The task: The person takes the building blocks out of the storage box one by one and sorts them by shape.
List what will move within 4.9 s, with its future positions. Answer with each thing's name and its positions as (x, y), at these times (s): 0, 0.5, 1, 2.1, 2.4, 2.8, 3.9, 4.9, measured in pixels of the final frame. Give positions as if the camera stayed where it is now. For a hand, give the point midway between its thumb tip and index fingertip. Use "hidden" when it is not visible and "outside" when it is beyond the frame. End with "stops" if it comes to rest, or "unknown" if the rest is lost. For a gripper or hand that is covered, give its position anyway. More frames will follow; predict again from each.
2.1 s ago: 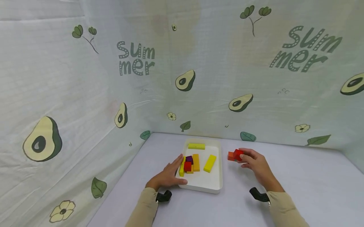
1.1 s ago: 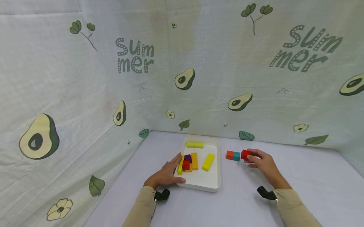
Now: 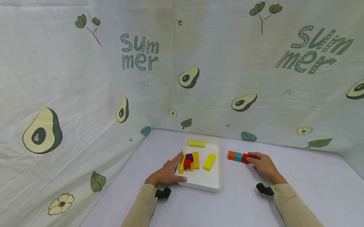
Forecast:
right hand: (251, 158) (250, 158) (251, 158) (225, 151) (218, 150) (206, 150) (194, 156) (192, 158)

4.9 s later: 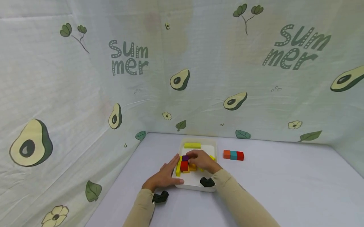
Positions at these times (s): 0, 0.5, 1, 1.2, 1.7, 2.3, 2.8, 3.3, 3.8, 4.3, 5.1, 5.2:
purple cube block: (185, 158) (186, 158) (189, 156) (191, 154) (198, 153) (211, 148) (226, 149) (245, 150) (253, 152) (254, 155) (251, 154) (250, 154)
right hand: (187, 160) (188, 159) (190, 156) (192, 154) (201, 152) (214, 147) (229, 148) (251, 148) (260, 149) (259, 153) stops

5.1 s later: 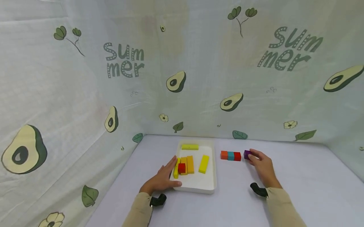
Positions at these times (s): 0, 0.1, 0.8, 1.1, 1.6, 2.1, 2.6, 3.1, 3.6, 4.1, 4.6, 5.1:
right hand: (253, 153) (253, 153) (250, 154) (249, 154) (248, 155) (248, 156) (251, 153) (231, 147) (202, 154) (187, 160) (182, 166) (182, 168)

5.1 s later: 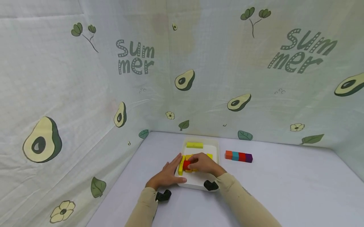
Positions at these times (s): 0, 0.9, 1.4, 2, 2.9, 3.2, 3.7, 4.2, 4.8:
red cube block: (187, 165) (202, 156) (209, 154) (223, 153) (242, 152) (252, 153) (259, 155) (258, 158) (257, 159)
right hand: (189, 166) (203, 158) (212, 154) (227, 152) (248, 150) (257, 152) (266, 154) (264, 157) (264, 157)

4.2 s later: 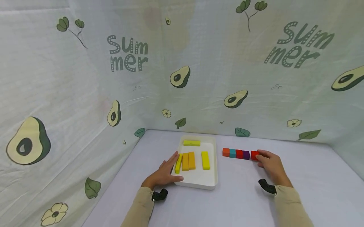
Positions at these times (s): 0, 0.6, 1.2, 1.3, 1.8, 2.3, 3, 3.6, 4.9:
right hand: (261, 154) (261, 155) (260, 155) (260, 155) (261, 155) (262, 150) (231, 148) (214, 147) (205, 153)

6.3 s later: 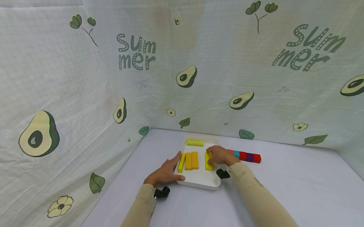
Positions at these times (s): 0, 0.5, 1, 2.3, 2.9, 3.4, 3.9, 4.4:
long yellow rectangular block: (209, 161) (209, 161) (208, 161) (208, 161) (211, 158) (227, 158) (234, 158) (237, 163)
right hand: (208, 159) (208, 159) (208, 160) (206, 158) (215, 152) (232, 151) (239, 151) (240, 155)

